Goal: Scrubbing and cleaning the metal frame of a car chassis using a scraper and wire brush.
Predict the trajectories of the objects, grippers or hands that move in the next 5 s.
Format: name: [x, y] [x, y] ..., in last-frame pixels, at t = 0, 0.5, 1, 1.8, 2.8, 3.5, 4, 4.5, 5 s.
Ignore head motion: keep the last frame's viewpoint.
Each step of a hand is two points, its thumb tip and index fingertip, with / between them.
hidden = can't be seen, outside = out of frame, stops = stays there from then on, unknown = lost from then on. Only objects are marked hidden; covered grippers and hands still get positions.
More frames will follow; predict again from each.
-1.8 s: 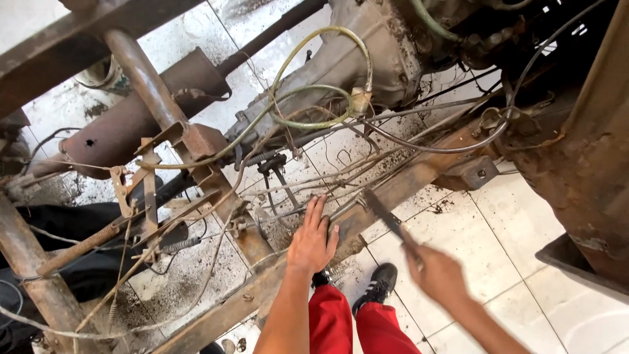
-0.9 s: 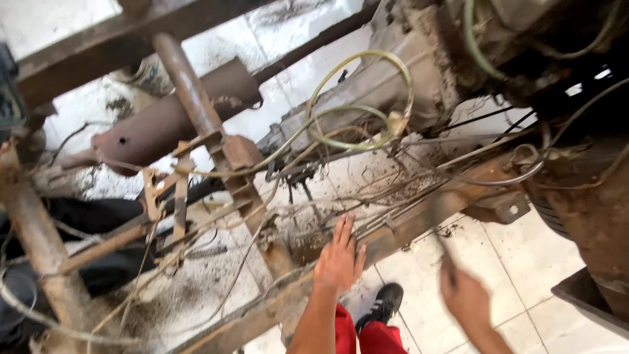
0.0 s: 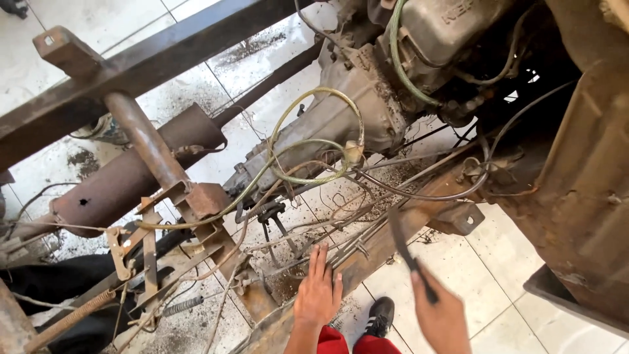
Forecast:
black-handled wire brush: [405, 251] [379, 81] [381, 103] [341, 45] [371, 120] [377, 150] [360, 148] [384, 185] [412, 247]
coiled yellowish hose with fuel filter: [316, 140] [316, 140] [316, 140] [316, 140] [316, 140] [316, 140] [316, 140] [306, 169] [316, 272]
left hand: [339, 275]/[327, 266] [338, 279]/[327, 270] [339, 276]/[330, 265] [337, 277]/[328, 269] [338, 274]/[328, 263] [339, 272]/[328, 261] [390, 225]/[369, 224] [331, 212]/[330, 198] [376, 296]/[356, 272]
right hand: [412, 275]/[418, 256] [384, 112]/[390, 100] [382, 116]/[386, 108] [355, 60]/[357, 62] [378, 139]/[380, 134] [382, 165]/[385, 175] [365, 164]/[371, 169] [390, 206]/[395, 213] [424, 266]/[423, 257]

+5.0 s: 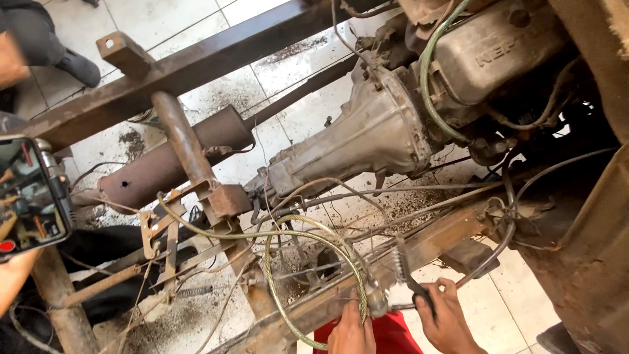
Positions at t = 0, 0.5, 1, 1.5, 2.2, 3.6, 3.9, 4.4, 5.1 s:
black-handled wire brush: [408, 275] [386, 282] [397, 270] [396, 175] [399, 143] [326, 155] [313, 149] [297, 159] [346, 146]
coiled yellowish hose with fuel filter: [314, 280] [318, 286] [320, 284] [310, 295] [306, 286] stops
left hand: [366, 315]/[352, 288] [379, 331]/[370, 314] [361, 281]/[337, 266] [347, 273]/[339, 256] [341, 266]/[334, 249] stops
right hand: [416, 296]/[418, 287] [401, 305]/[403, 293] [411, 297]/[410, 286] [411, 200]/[411, 174] [395, 166]/[396, 163] [348, 161]/[357, 169] [328, 156]/[332, 158] [321, 157]/[322, 155] [361, 161]/[364, 148]

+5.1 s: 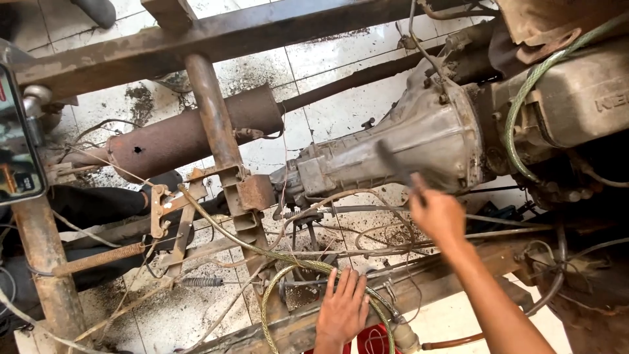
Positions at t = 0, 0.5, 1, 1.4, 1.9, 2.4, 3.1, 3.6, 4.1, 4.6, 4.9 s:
black-handled wire brush: [399, 169] [444, 157] [467, 130] [482, 186] [483, 213] [479, 148] [460, 112] [465, 118] [466, 120] [460, 124] [425, 123]
right hand: [414, 191]/[418, 176] [436, 181]/[444, 170] [460, 156]/[472, 144] [475, 206]/[492, 194] [479, 238]/[492, 226] [475, 176]/[489, 162] [464, 144]/[470, 132] [466, 147]/[470, 133] [470, 150]/[476, 136] [464, 152]/[472, 139] [432, 137]/[445, 143]

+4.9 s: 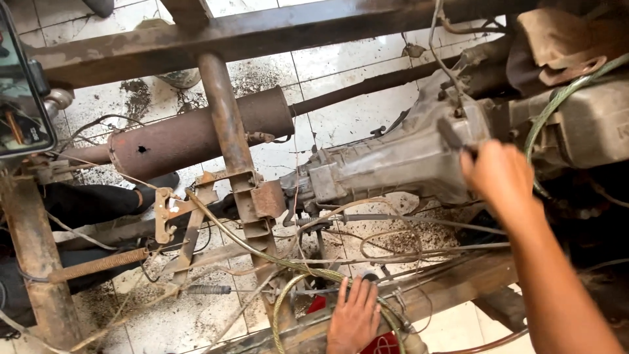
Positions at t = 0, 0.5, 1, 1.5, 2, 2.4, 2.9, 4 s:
black-handled wire brush: [456, 141] [392, 125] [423, 128] [408, 135] [419, 125] [379, 141] [348, 155] [336, 148]
right hand: [463, 155]/[475, 162] [413, 135]/[415, 132] [450, 123]/[450, 116] [418, 130]/[443, 131] [429, 121]/[442, 112] [392, 151]/[400, 147] [365, 163]/[368, 167] [367, 163]/[363, 162]

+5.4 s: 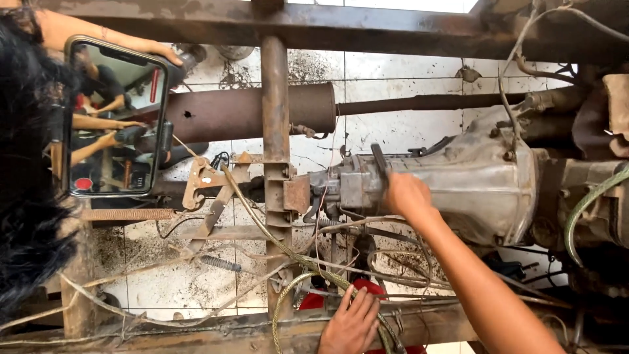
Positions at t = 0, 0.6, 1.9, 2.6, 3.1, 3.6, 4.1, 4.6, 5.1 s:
black-handled wire brush: [381, 167] [345, 188] [489, 193] [530, 236] [523, 263] [550, 249] [523, 232] [509, 229] [503, 217]
left hand: [380, 325]/[375, 300] [381, 325]/[376, 300] [380, 326]/[375, 299] [372, 325]/[371, 302] [373, 319]/[372, 299] [442, 186]/[420, 162] [412, 181]/[401, 163] [423, 176]/[412, 159] [441, 170]/[438, 153]
right hand: [398, 190]/[394, 184] [368, 201]/[364, 193] [473, 216]/[472, 216] [520, 270]/[533, 252] [512, 285]/[528, 267] [534, 271]/[556, 249] [516, 256]/[523, 239] [501, 250]/[512, 237] [499, 237]/[507, 229]

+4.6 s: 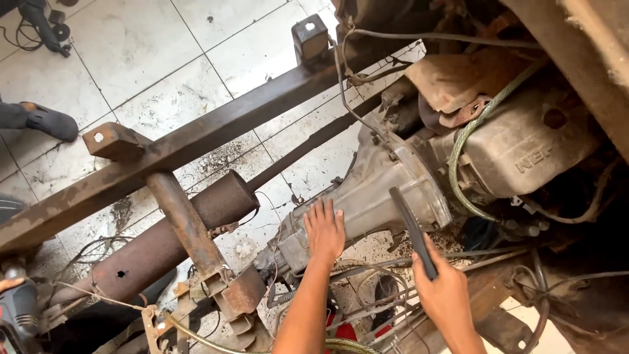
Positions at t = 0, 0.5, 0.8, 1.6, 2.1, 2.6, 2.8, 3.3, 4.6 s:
black-handled wire brush: [414, 231] [403, 225] [387, 208] [352, 172] [335, 171] [351, 159] [351, 160] hidden [281, 210]
left hand: [339, 210]/[327, 196] [346, 200]/[340, 184] [336, 207]/[327, 186] [328, 212]/[320, 194] [326, 212]/[318, 194] [325, 214]/[317, 197] [324, 215]/[315, 197] [291, 209]/[282, 197] [277, 226]/[269, 216]
right hand: [414, 256]/[422, 235] [405, 248]/[414, 231] [381, 183]/[384, 182] [372, 169]/[371, 163] [356, 178]/[355, 171] [362, 174]/[370, 177] [361, 179]/[370, 173] [337, 180]/[343, 180] [301, 222]/[305, 223]

